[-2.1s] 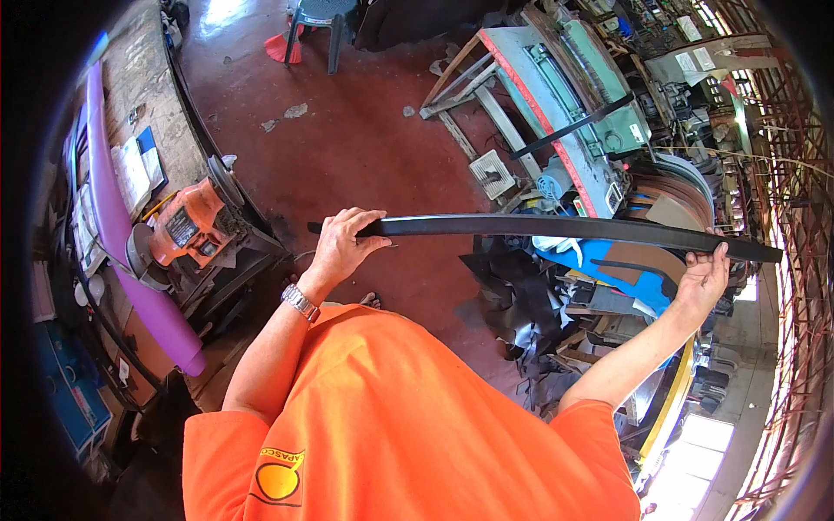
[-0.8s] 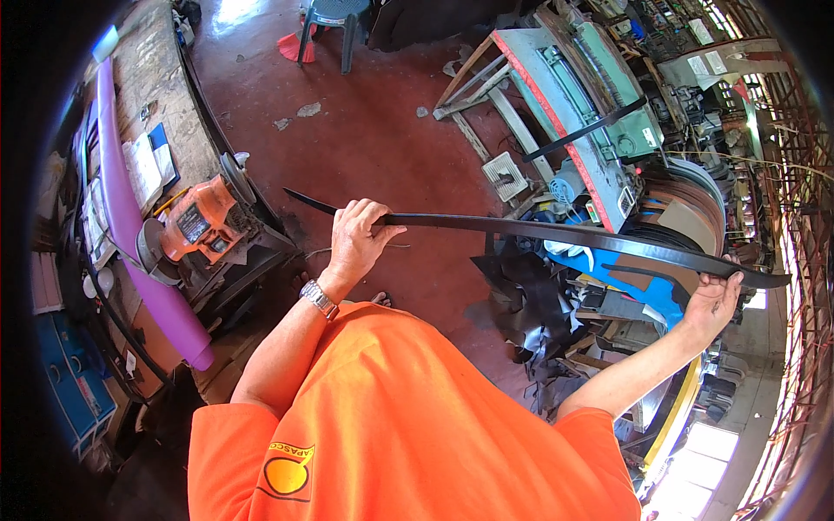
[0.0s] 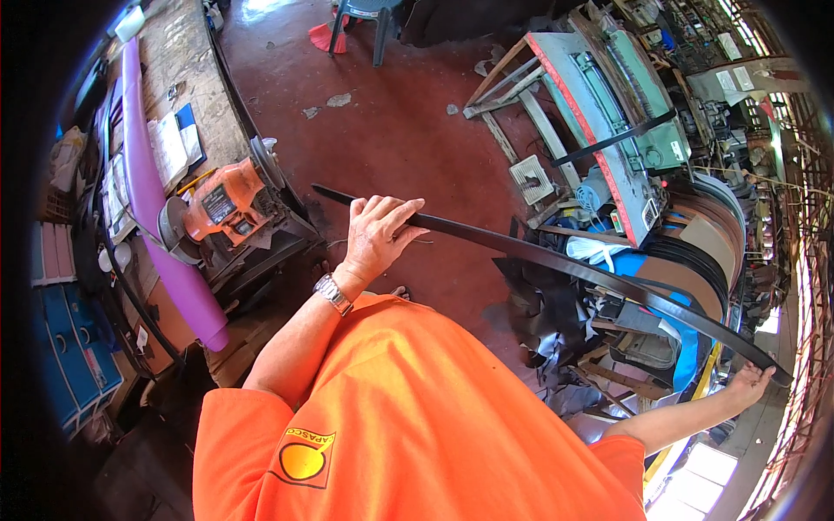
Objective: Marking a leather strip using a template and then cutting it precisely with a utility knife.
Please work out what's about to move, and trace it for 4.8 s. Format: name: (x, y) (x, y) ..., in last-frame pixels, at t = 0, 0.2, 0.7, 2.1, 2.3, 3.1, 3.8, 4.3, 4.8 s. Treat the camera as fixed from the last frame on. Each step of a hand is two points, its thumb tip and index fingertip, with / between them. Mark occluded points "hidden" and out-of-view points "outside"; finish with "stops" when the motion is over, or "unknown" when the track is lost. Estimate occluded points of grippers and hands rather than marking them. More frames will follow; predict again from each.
black leather strip with square ends: (560, 262) (563, 266) (571, 266) (572, 278) (572, 282) (599, 327) (493, 155) (367, 67) (306, 199)
left hand: (421, 231)/(420, 201) (425, 230)/(426, 200) (430, 228)/(430, 194) (406, 231)/(410, 207) (407, 231)/(412, 208) (450, 257)/(451, 232) (457, 205)/(451, 186) (387, 207)/(403, 213) (325, 202)/(328, 202)
right hand: (770, 371)/(769, 356) (769, 379)/(768, 363) (773, 380)/(771, 366) (780, 375)/(782, 364) (781, 378)/(782, 367) (733, 305)/(730, 303) (567, 54)/(556, 56) (494, 14)/(487, 29) (323, 207)/(337, 213)

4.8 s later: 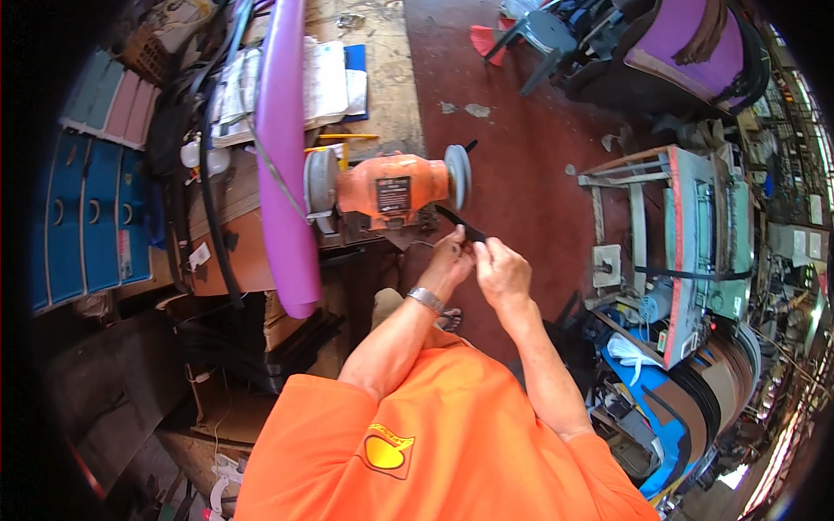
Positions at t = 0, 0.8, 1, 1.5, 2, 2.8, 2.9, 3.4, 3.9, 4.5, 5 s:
black leather strip with square ends: (451, 216) (442, 205) (446, 199) (464, 250) (601, 323) (592, 336) (587, 337) (596, 333) (611, 301) (651, 257) (699, 221)
black leather strip with tapered tip: (693, 275) (693, 275) (693, 275) (693, 275) (693, 275) (693, 275) (693, 275) (693, 275) (693, 275) (693, 275) (710, 262)
left hand: (458, 223)/(462, 225) (444, 212)/(448, 218) (447, 211)/(451, 215) (491, 281)/(491, 255) (576, 333)/(598, 305) (376, 203)/(389, 214) (364, 204)/(376, 210) (538, 294)/(529, 293) (634, 207)/(631, 218) (664, 225)/(662, 236) (702, 233)/(693, 243)
right hand: (478, 243)/(485, 253) (453, 225)/(463, 234) (458, 223)/(466, 231) (548, 308)/(551, 320) (653, 355)/(659, 321) (584, 357)/(591, 343) (581, 354)/(588, 339) (583, 345)/(604, 330) (594, 355)/(608, 340) (708, 275)/(718, 284) (725, 265)/(728, 272)

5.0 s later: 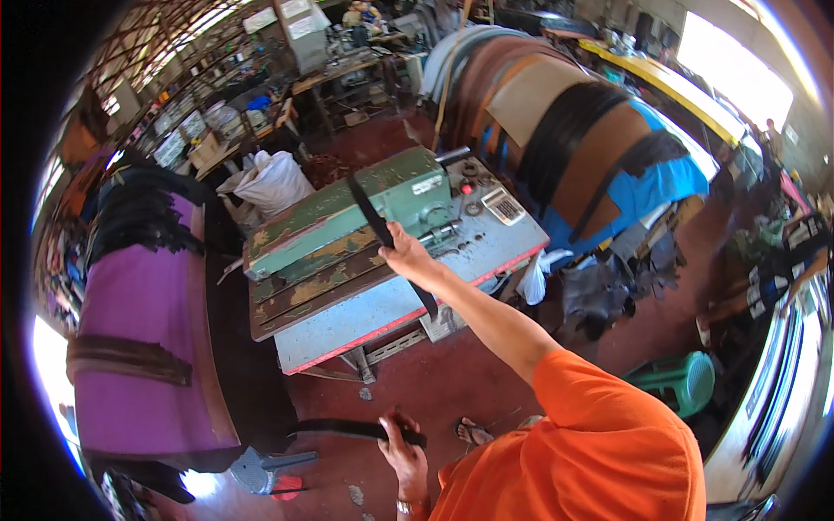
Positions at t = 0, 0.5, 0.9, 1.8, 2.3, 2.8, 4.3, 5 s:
black leather strip with square ends: (371, 431) (414, 334) (482, 335) (680, 349) (716, 293) (716, 260) (744, 186) (749, 161)
black leather strip with tapered tip: (391, 245) (443, 342) (512, 361) (661, 342) (696, 293) (696, 262) (732, 192) (740, 161)
left hand: (383, 416)/(401, 405) (439, 326)/(435, 317) (545, 337)/(546, 319) (711, 286)/(708, 297) (742, 229)/(749, 253) (738, 211)/(740, 222) (753, 176)/(756, 187) (756, 158)/(757, 167)
right hand: (386, 251)/(393, 226) (518, 408)/(519, 372) (569, 407)/(574, 388) (654, 373)/(660, 364) (686, 319)/(689, 318) (692, 289)/(689, 287) (738, 210)/(737, 212) (744, 187)/(744, 184)

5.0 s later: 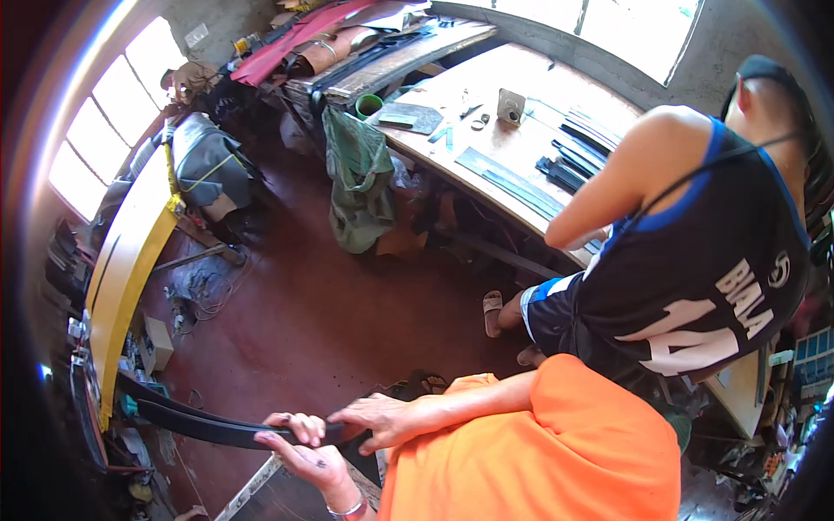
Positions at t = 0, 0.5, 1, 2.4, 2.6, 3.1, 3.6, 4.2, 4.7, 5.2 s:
black leather strip with square ends: (267, 438) (242, 332) (187, 245) (169, 242) (156, 288) (166, 396) (219, 425) outside (272, 507) (264, 510)
black leather strip with tapered tip: (267, 434) (243, 329) (190, 242) (165, 237) (149, 281) (174, 390) (226, 427) outside outside outside
left hand: (254, 437)/(280, 417) (175, 330)/(192, 305) (128, 245)/(139, 232) (160, 229)/(161, 229) (147, 268)/(148, 272) (132, 377)/(136, 383) (228, 465)/(245, 470) (341, 499)/(341, 495) (313, 483)/(312, 472) (272, 491)/(282, 498)
right hand: (365, 451)/(332, 419) (277, 360)/(261, 333) (204, 288)/(198, 272) (201, 231)/(197, 233) (182, 263)/(179, 269) (175, 342)/(169, 350) (180, 403)/(181, 414) outside outside outside

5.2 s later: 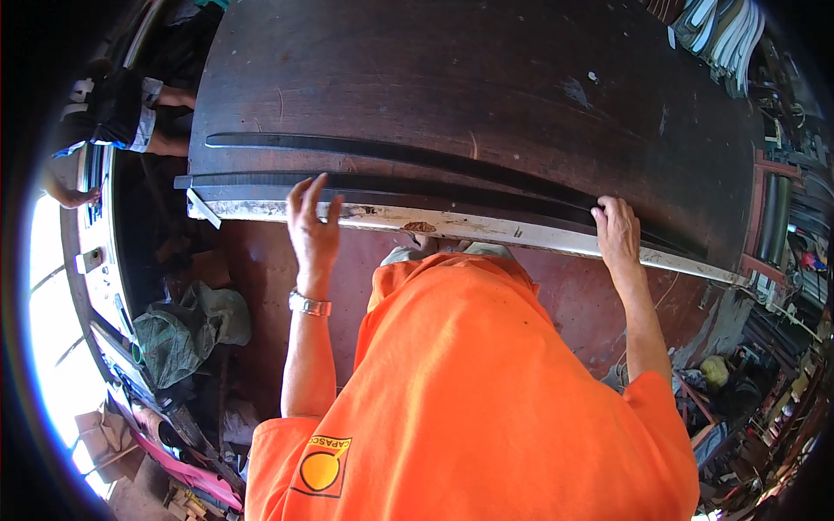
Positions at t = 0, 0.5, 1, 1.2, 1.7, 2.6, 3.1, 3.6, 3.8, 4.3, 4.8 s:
black leather strip with square ends: (417, 190) (467, 200) (467, 200) (467, 200) (483, 201) (558, 305) (625, 284) (502, 171) (489, 204) (472, 194) (493, 201)
black leather strip with tapered tip: (456, 164) (500, 176) (524, 171) (535, 152) (553, 143) stops
left hand: (337, 197)/(321, 177) (369, 201)/(360, 178) (492, 270)/(484, 250) (506, 276)/(500, 260) (538, 279)/(532, 266) (580, 316)/(564, 308) (640, 268)/(628, 247) (513, 181)/(506, 168) (452, 192)/(454, 183) (419, 177)/(419, 173) (375, 186)/(380, 181)
right hand: (593, 209)/(600, 198) (591, 210)/(600, 188) (599, 218)/(601, 192) (608, 189)/(609, 169) (589, 229)/(587, 206) (729, 102)/(726, 90) (726, 12)/outside (595, 261)/(573, 213) (608, 259)/(597, 216) (627, 270)/(623, 234) (657, 255)/(660, 230)

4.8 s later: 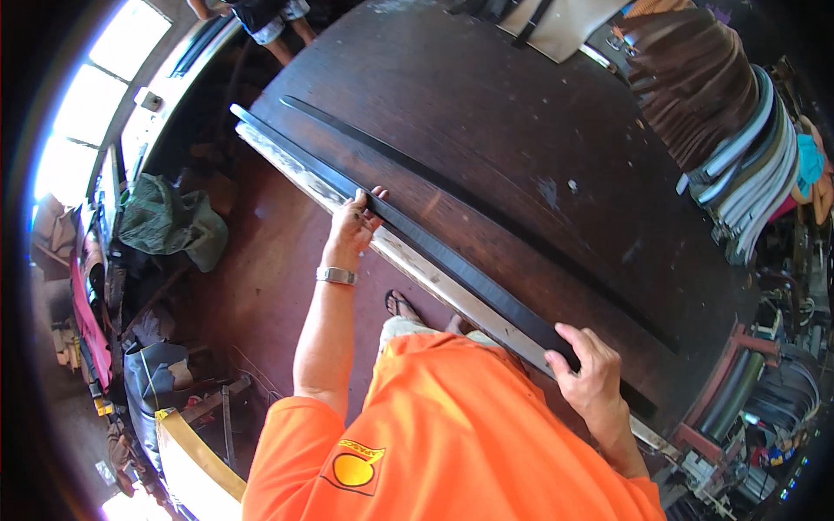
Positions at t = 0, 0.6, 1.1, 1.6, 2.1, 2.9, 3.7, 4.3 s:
black leather strip with square ends: (437, 250) (455, 255) (459, 254) (461, 254) (452, 248) (449, 242) (411, 222) (417, 224)
left hand: (361, 190)/(367, 191) (408, 227)/(409, 226) (409, 225)/(410, 223) (399, 218)/(398, 214) (382, 205)/(376, 202) (383, 203)/(376, 200) (399, 206)/(390, 206) (415, 230)/(406, 229)
right hand: (551, 352)/(560, 325) (552, 346)/(560, 322) (555, 346)/(562, 324) (548, 336)/(555, 309) (552, 326)/(556, 302) (553, 325)/(557, 300) (566, 339)/(569, 317) (541, 328)/(535, 307)

